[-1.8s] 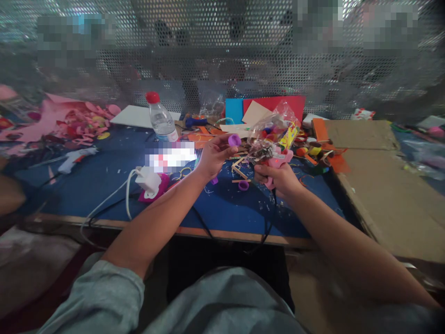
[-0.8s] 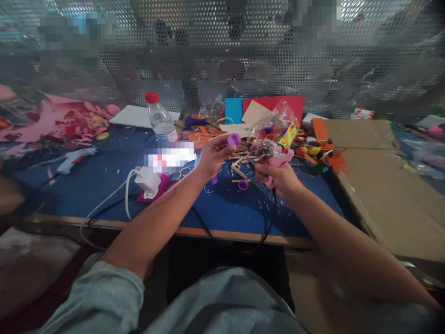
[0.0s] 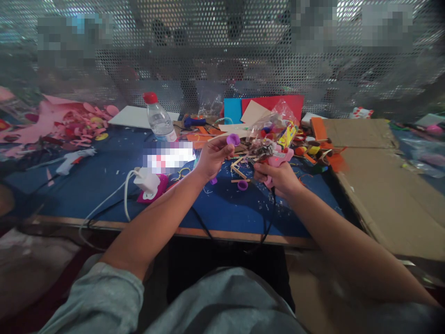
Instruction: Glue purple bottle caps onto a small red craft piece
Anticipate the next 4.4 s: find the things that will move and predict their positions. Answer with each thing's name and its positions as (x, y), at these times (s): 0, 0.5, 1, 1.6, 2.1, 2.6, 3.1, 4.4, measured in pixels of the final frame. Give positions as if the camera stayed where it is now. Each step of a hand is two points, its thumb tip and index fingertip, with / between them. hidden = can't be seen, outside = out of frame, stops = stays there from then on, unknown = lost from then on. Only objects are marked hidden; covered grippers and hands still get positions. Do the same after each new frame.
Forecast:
purple bottle cap: (233, 140) (233, 141) (234, 141) (233, 141) (234, 141) (243, 152) (252, 162) (236, 141)
left hand: (234, 146)/(237, 141) (233, 145)/(237, 143) (230, 142)/(237, 146) (230, 142)/(236, 148) (239, 149)/(235, 139) (242, 153)/(241, 159) (253, 164)/(251, 169) (238, 144)/(232, 135)
right hand: (253, 164)/(263, 168) (251, 164)/(265, 168) (252, 164)/(263, 168) (253, 165)/(265, 169) (267, 158)/(265, 163) (255, 164)/(261, 156) (246, 173)/(254, 160) (251, 163)/(260, 166)

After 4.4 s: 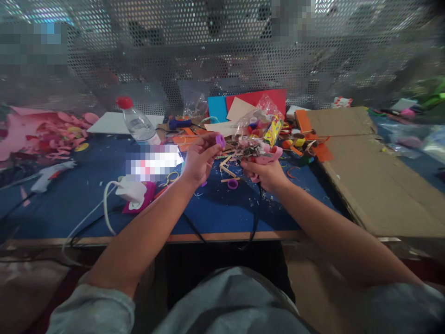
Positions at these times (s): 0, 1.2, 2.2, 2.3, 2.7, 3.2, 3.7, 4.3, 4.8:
right hand: (237, 163)/(247, 164) (235, 166)/(238, 156) (237, 165)/(250, 163) stops

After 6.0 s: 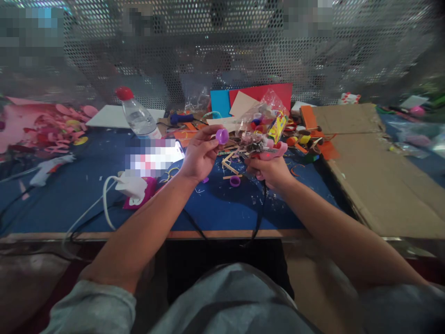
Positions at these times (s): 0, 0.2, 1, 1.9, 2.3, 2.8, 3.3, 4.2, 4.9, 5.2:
pink hot glue gun: (267, 152) (266, 152) (265, 154) (266, 154) (267, 155) (267, 154) (253, 153) (234, 149) (235, 142) (254, 140)
purple bottle cap: (222, 136) (222, 136) (221, 135) (224, 136) (225, 137) (223, 138) (205, 128) (187, 125) (212, 136) (223, 140)
purple bottle cap: hidden hidden hidden hidden hidden hidden (206, 168) (206, 168) (225, 161) (234, 157)
left hand: (220, 140)/(219, 129) (219, 139)/(219, 128) (219, 138)/(219, 128) (224, 141)/(220, 130) (225, 142)/(222, 131) (222, 139)/(220, 130) (203, 124)/(200, 125) (181, 113)/(180, 125) unknown
right hand: (240, 161)/(254, 161) (241, 162)/(254, 162) (241, 166)/(255, 165) (239, 166)/(255, 167) (239, 166)/(254, 166) (245, 159)/(253, 161) (233, 164)/(242, 158) (214, 171)/(219, 159) (214, 165)/(217, 145) (228, 161)/(233, 143)

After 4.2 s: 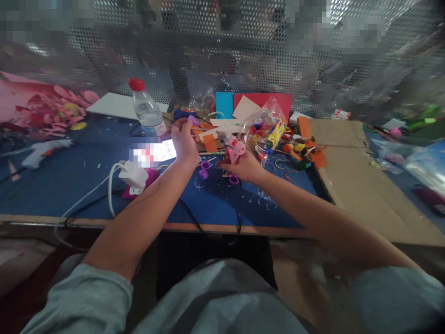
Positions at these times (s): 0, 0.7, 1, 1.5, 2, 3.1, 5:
pink hot glue gun: (235, 149) (237, 143) (254, 143) (264, 142) (277, 143) (284, 151) (287, 156)
purple bottle cap: (193, 122) (216, 134) (226, 140) (230, 142) (231, 143) (241, 150) (243, 153)
purple bottle cap: (206, 165) (226, 159) (235, 156) (243, 155) (246, 148) (247, 150) (247, 153)
right hand: (214, 168)/(220, 157) (215, 163)/(219, 145) (229, 160)/(235, 144) (234, 155)/(238, 142) (241, 149)/(241, 144) (238, 157)/(249, 145) (236, 158)/(242, 144)

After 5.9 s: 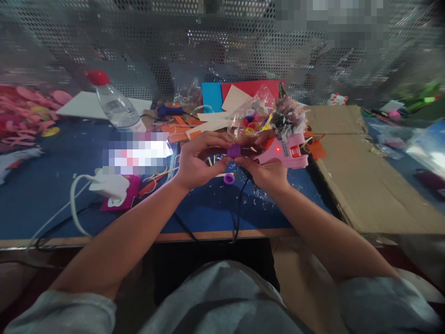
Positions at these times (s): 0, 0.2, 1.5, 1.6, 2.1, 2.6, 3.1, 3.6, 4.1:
pink hot glue gun: (283, 148) (285, 147) (283, 145) (284, 145) (280, 153) (286, 158) (283, 152) (286, 145) (287, 147)
left hand: (234, 162)/(230, 148) (236, 164)/(232, 147) (238, 165)/(236, 144) (237, 167)/(238, 142) (228, 155)/(232, 143) (234, 160)/(228, 143) (235, 160)/(231, 145) stops

